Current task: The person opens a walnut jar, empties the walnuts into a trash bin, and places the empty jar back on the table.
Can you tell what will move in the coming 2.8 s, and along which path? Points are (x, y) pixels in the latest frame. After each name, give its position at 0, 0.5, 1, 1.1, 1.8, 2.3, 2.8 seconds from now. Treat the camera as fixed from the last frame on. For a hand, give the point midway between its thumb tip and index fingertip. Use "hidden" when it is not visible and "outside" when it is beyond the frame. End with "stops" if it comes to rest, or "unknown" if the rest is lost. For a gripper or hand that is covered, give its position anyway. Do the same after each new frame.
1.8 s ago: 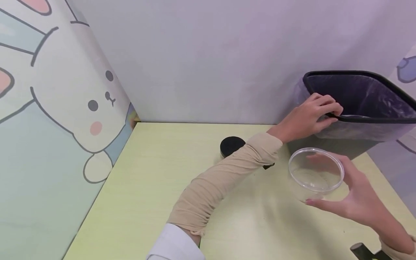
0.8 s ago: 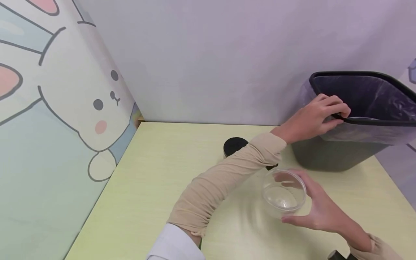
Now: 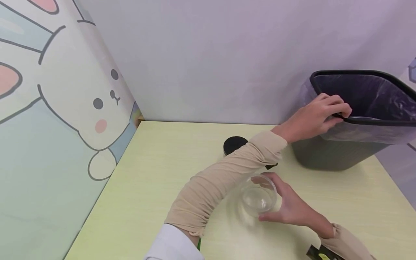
empty clear plastic jar: (258, 196) (247, 200) (239, 204) stops
left hand: (352, 119) (349, 118) (346, 118) (344, 117) (314, 112) (294, 111) unknown
right hand: (259, 199) (248, 202) (241, 206) (241, 207) (252, 197) (258, 185) unknown

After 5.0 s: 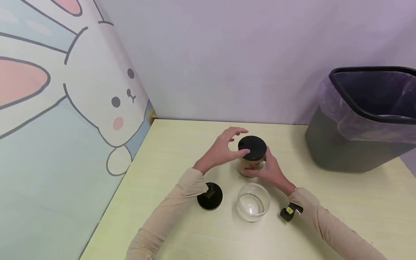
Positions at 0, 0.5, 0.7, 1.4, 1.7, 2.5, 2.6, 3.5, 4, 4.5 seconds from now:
clear jar of walnuts: (251, 162) (258, 160) (260, 160) (264, 160) (266, 161) (265, 159) (267, 160) (269, 166) stops
round black jar lid: (252, 147) (253, 148) (253, 150) (251, 153) (253, 154) (251, 151) (253, 152) (253, 158) stops
left hand: (249, 142) (249, 151) (251, 153) (258, 156) (260, 156) (259, 153) (259, 156) (260, 166) (261, 159) (258, 169)
right hand: (252, 160) (257, 160) (259, 160) (261, 162) (263, 163) (265, 161) (265, 162) (266, 168) stops

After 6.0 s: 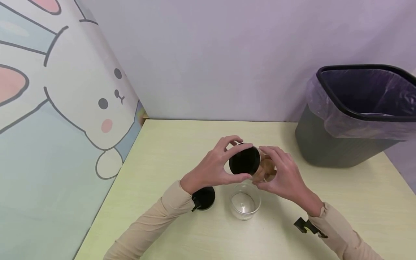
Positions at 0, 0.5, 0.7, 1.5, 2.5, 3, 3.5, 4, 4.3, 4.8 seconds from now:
round black jar lid: (244, 160) (246, 161) (245, 162) (244, 163) (246, 163) (246, 163) (239, 160) (228, 160) (220, 161) (213, 162)
left hand: (252, 165) (244, 171) (243, 171) (250, 167) (246, 171) (251, 172) (248, 165) (237, 165) (230, 164) (222, 165)

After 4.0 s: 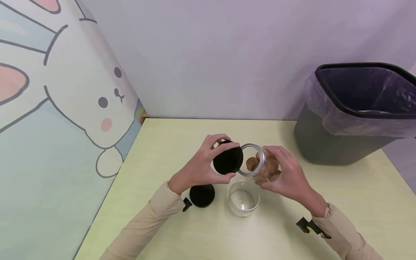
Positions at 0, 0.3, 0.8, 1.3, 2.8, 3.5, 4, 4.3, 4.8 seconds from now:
clear jar of walnuts: (260, 164) (258, 163) (260, 164) (263, 165) (272, 169) (277, 169) (285, 166) (293, 165) (307, 161)
round black jar lid: (228, 157) (219, 158) (213, 160) (210, 162) (209, 169) stops
left hand: (237, 162) (229, 162) (222, 163) (218, 164) (215, 170) (216, 171) (220, 157) (225, 147) (236, 137)
right hand: (262, 168) (262, 168) (264, 169) (268, 170) (277, 173) (282, 174) (288, 173) (298, 170) (313, 168)

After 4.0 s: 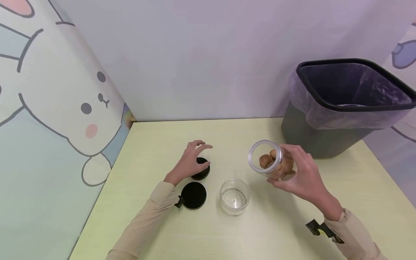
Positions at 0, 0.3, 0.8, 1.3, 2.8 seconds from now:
clear jar of walnuts: (272, 160) (280, 158) (292, 154) (306, 149) (372, 134)
left hand: (210, 156) (214, 145) (224, 134) (238, 126) (294, 109)
right hand: (276, 166) (285, 163) (299, 159) (312, 154) (383, 138)

